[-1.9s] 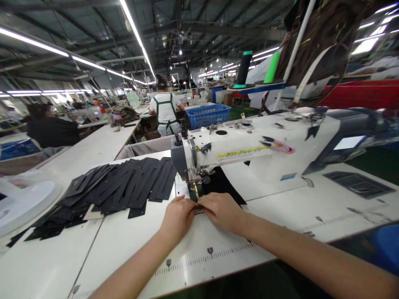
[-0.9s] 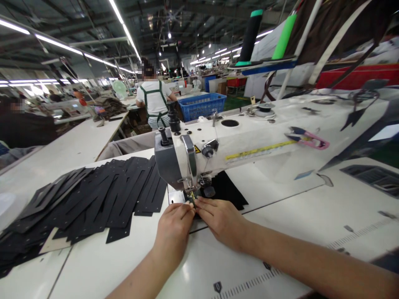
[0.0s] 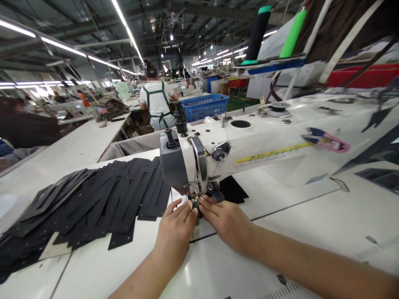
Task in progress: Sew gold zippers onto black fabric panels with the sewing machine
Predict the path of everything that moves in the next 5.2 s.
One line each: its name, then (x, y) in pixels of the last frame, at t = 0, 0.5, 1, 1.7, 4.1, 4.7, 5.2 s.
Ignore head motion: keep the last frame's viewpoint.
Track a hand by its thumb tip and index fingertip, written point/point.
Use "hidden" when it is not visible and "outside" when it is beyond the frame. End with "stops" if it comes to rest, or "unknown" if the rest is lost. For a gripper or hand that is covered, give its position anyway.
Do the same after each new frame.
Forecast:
black fabric panel with gold zipper: (224, 191) (225, 188) (225, 188) (225, 187) (242, 228) (240, 222) (241, 223)
left hand: (193, 216)/(199, 212) (193, 209)/(196, 207) (192, 208)/(195, 208) (190, 206)/(194, 207) (201, 230)/(208, 224) (194, 216)/(199, 213) (196, 216)/(200, 212)
right hand: (207, 211)/(198, 207) (205, 204)/(197, 204) (204, 204)/(198, 207) (201, 206)/(195, 208) (231, 173)/(229, 173) (207, 209)/(200, 206) (208, 208)/(200, 206)

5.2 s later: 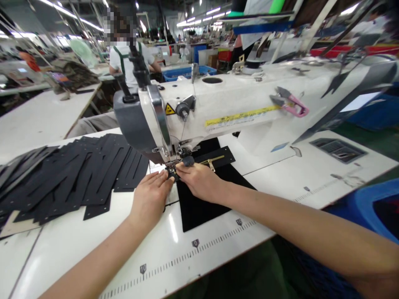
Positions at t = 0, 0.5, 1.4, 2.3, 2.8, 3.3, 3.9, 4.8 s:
black fabric panel with gold zipper: (212, 187) (206, 186) (206, 183) (177, 223) (179, 223) (179, 223) (182, 219) (182, 220)
left hand: (171, 184)/(175, 181) (168, 180)/(173, 178) (167, 176)/(170, 177) (170, 183)/(171, 180) (166, 183)/(171, 182) (168, 181)/(170, 179) (162, 178)/(166, 178) (165, 176)/(165, 178)
right hand: (183, 177)/(176, 177) (182, 174)/(176, 176) (179, 172)/(173, 173) (178, 194)/(182, 188) (174, 178)/(175, 178) (179, 177)/(178, 180) (181, 180)/(179, 181) (181, 179)/(181, 181)

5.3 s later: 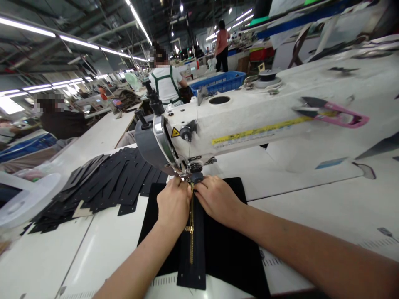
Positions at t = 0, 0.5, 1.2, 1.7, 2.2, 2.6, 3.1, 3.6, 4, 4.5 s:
black fabric panel with gold zipper: (195, 234) (195, 232) (196, 232) (195, 233) (201, 229) (201, 229) (200, 225) stops
left hand: (188, 185)/(186, 189) (184, 186)/(186, 190) (188, 187)/(188, 190) (184, 192)/(187, 196) (187, 201)/(191, 194) stops
right hand: (197, 192)/(197, 194) (197, 192)/(196, 192) (197, 191)/(195, 190) (196, 190)/(195, 189) (197, 192)/(192, 190) (197, 194)/(189, 188) (196, 193)/(188, 186) stops

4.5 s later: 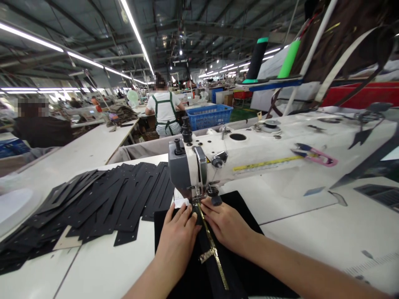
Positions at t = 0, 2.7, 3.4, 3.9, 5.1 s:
black fabric panel with gold zipper: (213, 251) hidden hidden hidden outside
pink thread snips: (314, 154) (304, 191) outside outside outside
right hand: (208, 216)/(197, 209) (315, 207)/(295, 187) outside outside unknown

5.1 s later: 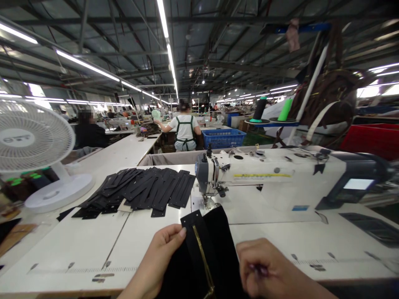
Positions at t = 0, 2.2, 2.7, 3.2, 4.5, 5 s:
pink thread snips: (259, 270) (283, 172) stops
black fabric panel with gold zipper: hidden hidden hidden (254, 246) (245, 234) (246, 239)
black slotted zipper facing strip: hidden (195, 214) (199, 199) (177, 220) (175, 227) (175, 227)
left hand: (189, 233)/(192, 237) (187, 248)/(200, 240) unknown

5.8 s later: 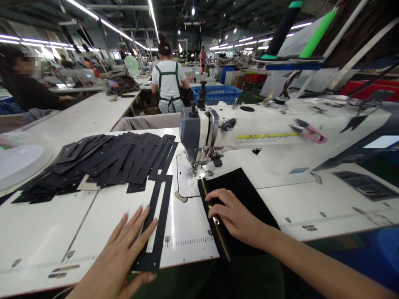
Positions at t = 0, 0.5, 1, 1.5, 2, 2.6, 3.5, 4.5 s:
black fabric panel with gold zipper: (238, 209) (237, 212) (237, 210) (242, 212) (237, 208) (240, 205) (233, 198) (227, 188)
black slotted zipper facing strip: (156, 220) (165, 227) (167, 208) (213, 224) (210, 213) (214, 210) (206, 206) (204, 195)
left hand: (153, 262)/(159, 223) (144, 269)/(170, 233) (158, 194)/(169, 189) (199, 199)/(207, 193) (199, 199)/(204, 191) (198, 198)/(207, 190) (194, 192)/(203, 185) (194, 184)/(200, 178)
right hand: (220, 212)/(212, 220) (214, 203)/(204, 187) (214, 203)/(205, 187) (214, 205)/(203, 188) (213, 204)/(202, 184) (216, 204)/(210, 182) (210, 200)/(197, 181) (210, 192)/(197, 176)

